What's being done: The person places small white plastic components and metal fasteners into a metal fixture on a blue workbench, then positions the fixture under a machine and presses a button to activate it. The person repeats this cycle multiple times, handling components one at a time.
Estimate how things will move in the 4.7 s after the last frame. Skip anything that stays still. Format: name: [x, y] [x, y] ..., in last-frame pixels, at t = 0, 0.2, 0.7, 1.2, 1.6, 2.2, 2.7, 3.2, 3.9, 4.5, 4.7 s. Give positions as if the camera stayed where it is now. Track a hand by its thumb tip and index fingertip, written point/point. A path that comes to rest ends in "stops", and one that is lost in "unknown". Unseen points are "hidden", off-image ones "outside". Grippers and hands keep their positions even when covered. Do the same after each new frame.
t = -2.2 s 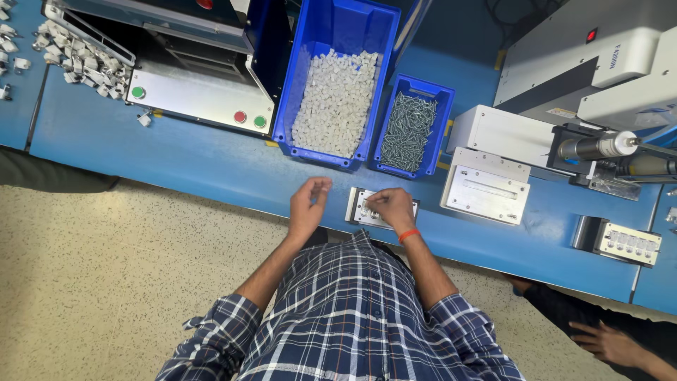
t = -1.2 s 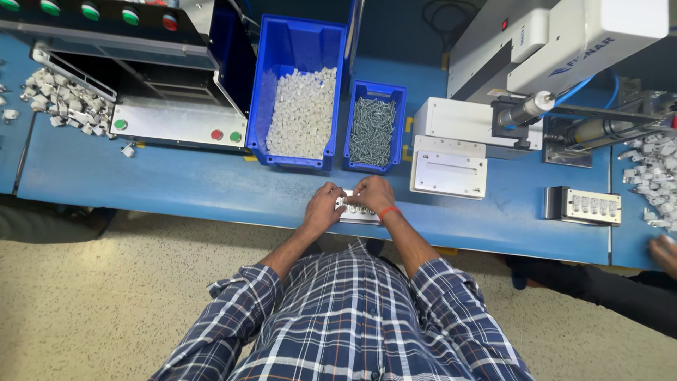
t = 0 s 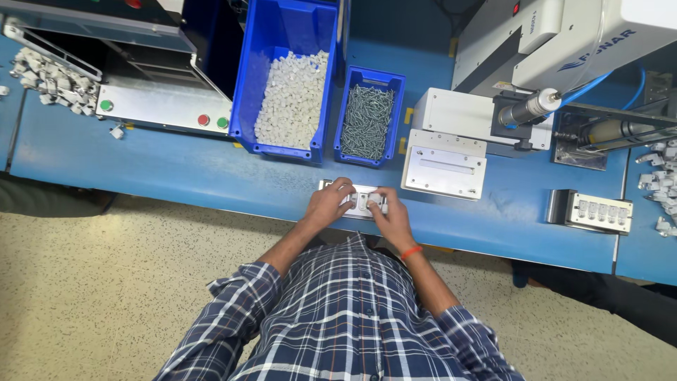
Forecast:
five-slot metal fixture plate: [358, 201] [358, 201] [358, 201] [358, 201] [358, 201] [358, 201] [358, 201] [338, 206] [427, 211] [546, 231] [555, 229]
handful of white plastic components: [358, 199] [338, 191] [320, 201] [319, 196] [302, 192] [153, 165] hidden hidden hidden hidden hidden
left hand: [353, 205]/[353, 192] [344, 195]/[340, 187] [309, 197]/[321, 190] [310, 187]/[327, 184] [305, 175]/[318, 169] [136, 163]/[136, 155] [65, 146]/[69, 149] [312, 223]/[311, 193] [316, 218]/[301, 166] [293, 201]/[273, 144] [291, 204]/[269, 144]
right hand: [370, 202]/[376, 192] [387, 213]/[383, 206] [369, 208]/[371, 197] [366, 190]/[372, 181] [290, 201]/[285, 181] [317, 180]/[321, 158] [314, 182]/[324, 155] [333, 219]/[330, 185] [446, 220]/[441, 192] [559, 238]/[557, 213] [560, 236]/[564, 214]

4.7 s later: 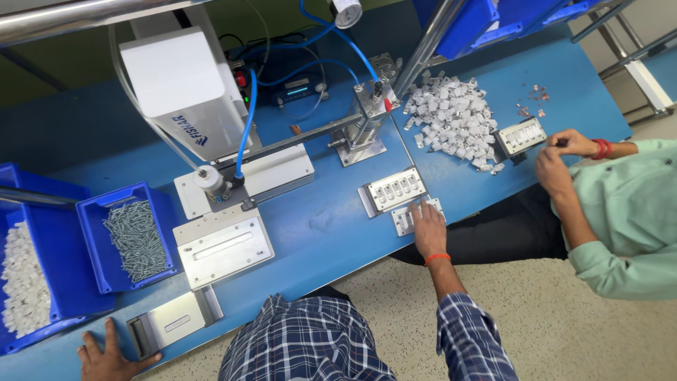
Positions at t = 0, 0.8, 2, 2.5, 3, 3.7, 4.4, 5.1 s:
five-slot metal fixture plate: [397, 188] [370, 200] [187, 268] [209, 253] stops
left hand: [169, 352]/[109, 310] [158, 360]/[100, 321] [154, 365]/[97, 322] [155, 360]/[89, 317] [155, 352]/[89, 305] [152, 363]/[82, 321] [156, 359]/[89, 318] [155, 356]/[89, 316]
right hand: [420, 222]/[412, 203] [387, 206]/[370, 181] [217, 273]/[210, 231] [256, 130]/[253, 108] [249, 109]/[241, 90] [292, 249]/[293, 226] [294, 246]/[297, 222] [296, 245]/[298, 222]

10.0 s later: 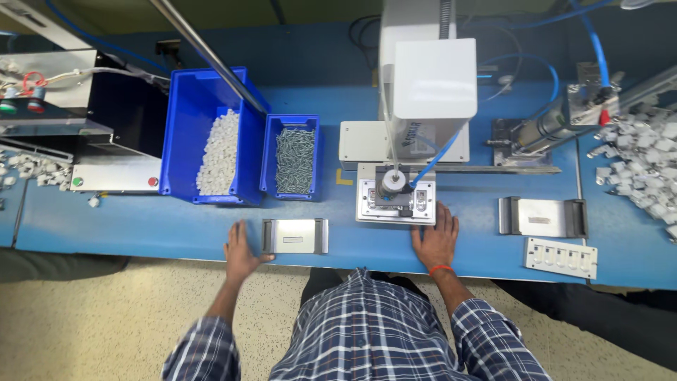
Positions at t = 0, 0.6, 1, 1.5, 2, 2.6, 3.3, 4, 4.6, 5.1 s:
handful of small metal fasteners: hidden hidden [303, 171] [296, 169] [301, 169] [298, 174] [318, 234] [328, 246] stops
left hand: [274, 260]/[240, 220] [306, 185]/[307, 167] [313, 180]/[315, 172] [300, 171]/[300, 161] [300, 161]/[304, 165] [297, 160]/[299, 166] [314, 229]/[319, 238] [322, 241]/[329, 249] [330, 238]/[338, 246] [326, 244]/[338, 246]
right hand: [413, 225]/[429, 209] [409, 229]/[427, 211] [405, 242]/[425, 218] [403, 242]/[424, 218] [403, 241]/[423, 217] [404, 241]/[424, 218] [343, 247]/[341, 239] [339, 248]/[338, 240] [345, 247]/[346, 242] [390, 205]/[392, 200]

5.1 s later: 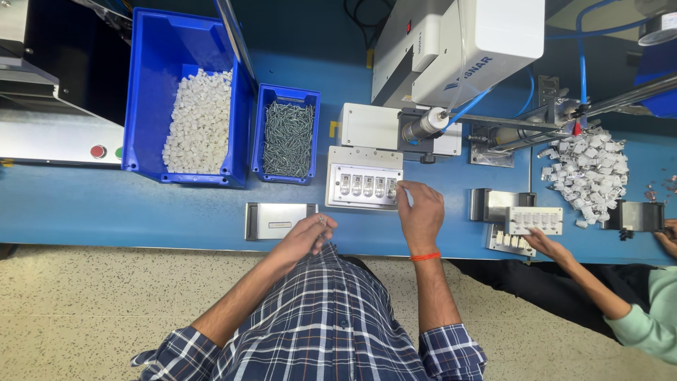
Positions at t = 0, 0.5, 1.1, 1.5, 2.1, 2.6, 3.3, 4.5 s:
handful of small metal fasteners: [323, 228] [320, 225] [339, 230] [313, 219] [307, 218] [310, 216] [312, 218] [317, 226]
left hand: [324, 226]/[335, 228] [329, 227]/[333, 225] [345, 233]/[340, 229] [320, 210]/[325, 212] [312, 212]/[321, 215] [313, 210]/[322, 213] [319, 214]/[328, 217] [318, 228]/[326, 220]
right hand: [398, 188]/[400, 184] [392, 187]/[397, 178] [348, 230]/[348, 224] [388, 190]/[391, 186] [377, 184]/[380, 180] [382, 187]/[384, 183] [371, 201]/[396, 176] [368, 186]/[370, 181]

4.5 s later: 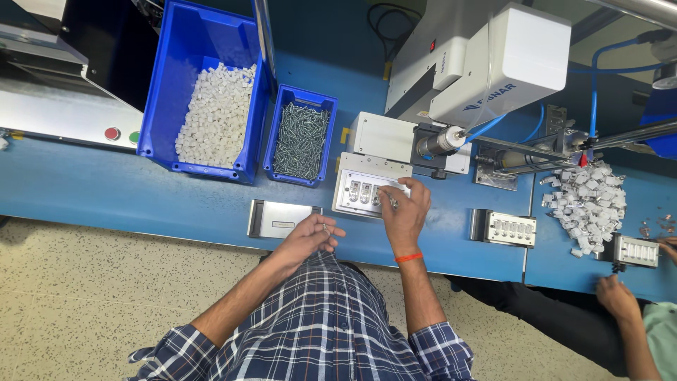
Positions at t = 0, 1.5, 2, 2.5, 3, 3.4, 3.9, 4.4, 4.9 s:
five-slot metal fixture plate: [374, 195] [374, 195] [374, 195] [374, 195] [374, 195] [374, 195] [374, 195] [379, 194] [293, 228]
handful of small metal fasteners: [326, 230] [327, 217] [340, 220] hidden hidden hidden hidden hidden hidden
left hand: [327, 231]/[335, 224] [326, 219]/[333, 212] [335, 227]/[338, 215] [314, 213]/[324, 209] [301, 213]/[311, 208] [291, 149]/[305, 141] [303, 187]/[297, 167] [290, 245]/[295, 232] [229, 208]/[229, 202]
right hand: [380, 195]/[383, 190] [370, 192]/[373, 186] [344, 228]/[343, 218] [362, 193]/[365, 187] [355, 189]/[357, 183] [365, 212]/[387, 162] [348, 220]/[385, 174] [381, 216]/[386, 163] [306, 250]/[304, 204]

